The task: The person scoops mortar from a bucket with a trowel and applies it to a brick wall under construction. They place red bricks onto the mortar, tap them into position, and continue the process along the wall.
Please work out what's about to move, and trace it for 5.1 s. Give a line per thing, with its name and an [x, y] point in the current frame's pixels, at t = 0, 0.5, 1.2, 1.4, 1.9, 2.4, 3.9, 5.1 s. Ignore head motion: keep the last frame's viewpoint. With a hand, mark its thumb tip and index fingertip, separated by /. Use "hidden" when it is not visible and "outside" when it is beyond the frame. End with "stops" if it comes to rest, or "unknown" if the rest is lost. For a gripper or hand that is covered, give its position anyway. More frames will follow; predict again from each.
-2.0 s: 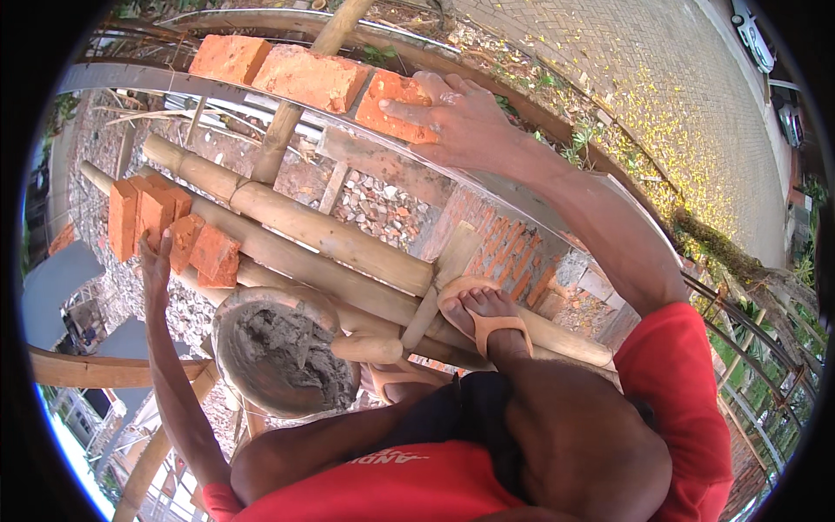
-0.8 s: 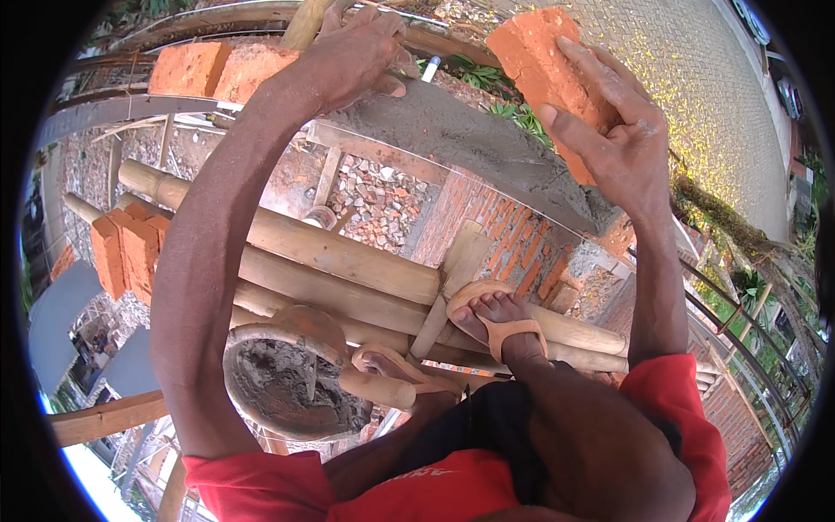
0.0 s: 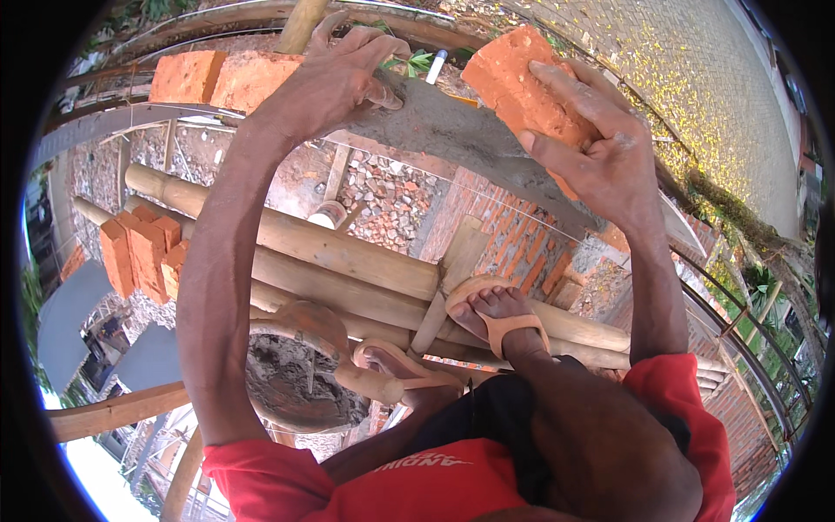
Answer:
red brick with pale specks: [528, 98] [525, 95] [526, 99] [533, 96] [425, 104] [382, 105] [395, 126] [405, 122]
left hand: [370, 107]/[397, 93] [334, 84]/[369, 76] [361, 94]/[366, 68] [364, 97]/[361, 74] [355, 74]/[346, 47] [250, 38]/[230, 4] [202, 282]/[165, 265] [163, 267]/[164, 264]
right hand: [531, 141]/[540, 72] [533, 146]/[535, 78] [530, 153]/[531, 80] [531, 153]/[533, 78] [458, 148]/[430, 95] [413, 147]/[382, 105] [446, 110]/[437, 71] [534, 110]/[531, 77]

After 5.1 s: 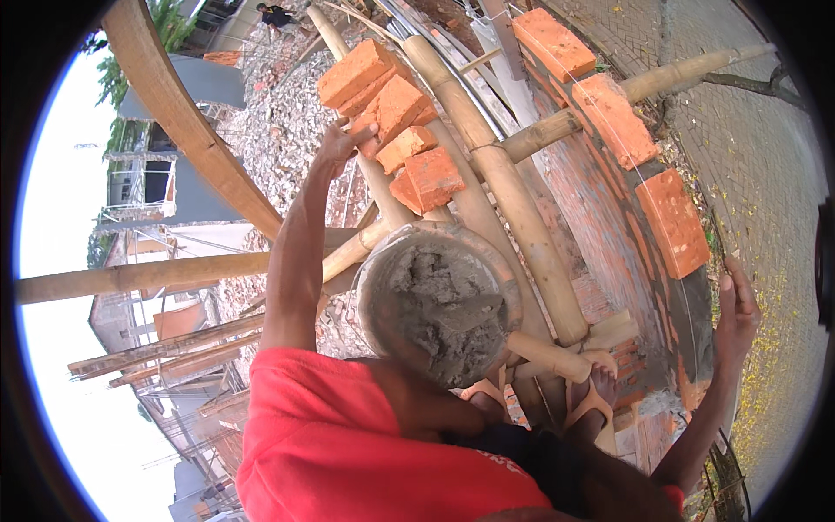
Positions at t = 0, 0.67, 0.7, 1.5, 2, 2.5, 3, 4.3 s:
red brick with a crack: [395, 110] [415, 97] [431, 98] [719, 314] [702, 310] [702, 313] [701, 320] [701, 320]
steel trowel with wooden handle: [479, 317] [479, 317] [479, 317] [479, 317] [479, 317] [479, 317] [479, 317] [721, 400]
left hand: [374, 125]/[367, 124] [395, 115]/[378, 94] [407, 117]/[385, 88] [717, 251]/[697, 206] [691, 268]/[678, 226] [669, 294]/[695, 287] [676, 284]/[703, 269] [702, 293]/[727, 277]
right hand: [726, 276]/[730, 258] [634, 318]/[649, 285] [621, 324]/[637, 289] [695, 337]/[719, 303] [673, 338]/[696, 301] [690, 328]/[695, 302] [640, 375]/[666, 337] [664, 442]/[669, 430]

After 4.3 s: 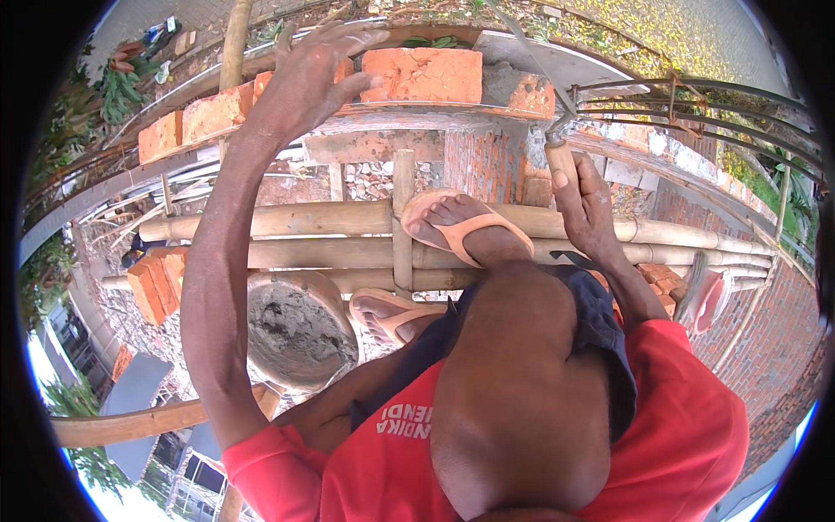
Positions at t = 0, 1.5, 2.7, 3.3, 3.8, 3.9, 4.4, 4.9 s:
steel trowel with wooden handle: [541, 76] [463, 180] [515, 159] [429, 41] [502, 133] [494, 136] [513, 124] [396, 146]
left hand: [368, 78]/[371, 37] [376, 54]/[371, 19] [307, 32]/[289, 19] [334, 141]/[357, 135] [339, 123]/[363, 111] [344, 126]/[366, 114] [354, 112]/[370, 102] [229, 165]/[241, 155]
right hand: [548, 174]/[548, 157] [523, 201]/[519, 183] [575, 182]/[579, 168] [492, 103]/[498, 79] [544, 183]/[544, 162] [540, 184]/[539, 162] [553, 171]/[555, 152] [442, 182]/[436, 155]

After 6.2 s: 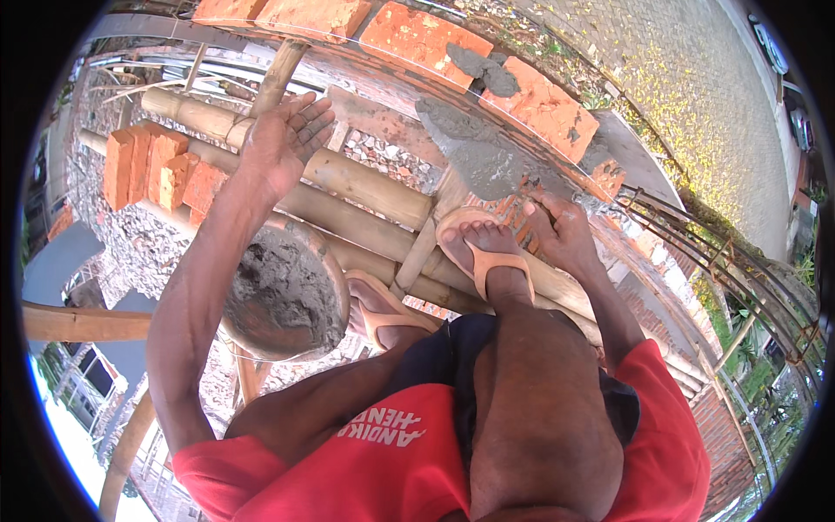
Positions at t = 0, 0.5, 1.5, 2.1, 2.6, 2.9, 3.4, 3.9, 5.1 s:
steel trowel with wooden handle: [483, 157] [546, 104] [571, 49] [535, 45] [471, 24] [451, 22] [455, 21] outside [369, 3]
left hand: [295, 100]/[316, 96] [384, 63]/[400, 63] [454, 92]/[403, 75] [519, 136]/[423, 103] [403, 73]/[370, 61] [403, 75]/[368, 68] [396, 79]/[376, 68] [308, 86]/[326, 67] [312, 51]/[331, 36]
right hand: [529, 204]/[528, 194] [569, 183]/[585, 159] [621, 115]/[627, 109] [578, 73]/[583, 75] [509, 33]/[523, 47] [497, 37]/[511, 50] [513, 33]/[522, 40] [502, 55]/[507, 22] [410, 24]/[421, 29]

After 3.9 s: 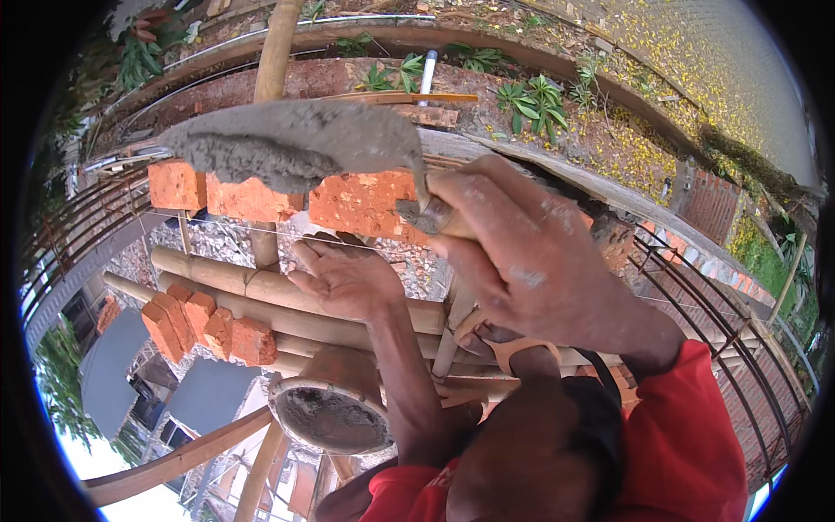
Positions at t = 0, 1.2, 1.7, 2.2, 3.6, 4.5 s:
steel trowel with wooden handle: [333, 141] [306, 125] [307, 123] [296, 115] [368, 120] [453, 98]
left hand: [289, 272]/[297, 224] [274, 237]/[285, 197] [275, 239]/[281, 192] [280, 237]/[287, 190] unknown
right hand: [448, 244]/[441, 192] [357, 135]/[374, 127] [399, 160]/[402, 126] [375, 87]/[361, 67] [434, 73]/[454, 58] [551, 74]/[535, 46]

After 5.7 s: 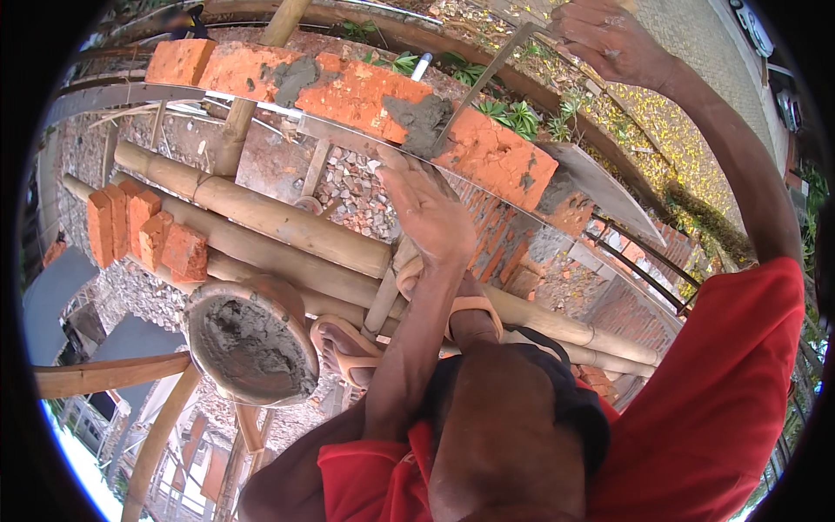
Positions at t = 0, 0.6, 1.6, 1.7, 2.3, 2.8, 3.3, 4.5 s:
steel trowel with wooden handle: [496, 65] [490, 62] [448, 64] [449, 53] [452, 42] [446, 59] [487, 89] [531, 110]
left hand: [378, 175]/[388, 144] [385, 178]/[385, 143] [357, 160]/[345, 136] [359, 159]/[346, 134] [418, 163]/[359, 146] [458, 176]/[403, 154] [502, 183]/[451, 156] [354, 197]/[355, 156]
right hand: [565, 46]/[563, 35] [568, 44]/[548, 33] [512, 80]/[526, 85] [509, 80]/[523, 84] [501, 73]/[514, 76] [501, 78]/[515, 84] [535, 105]/[543, 105] [598, 125]/[606, 124]

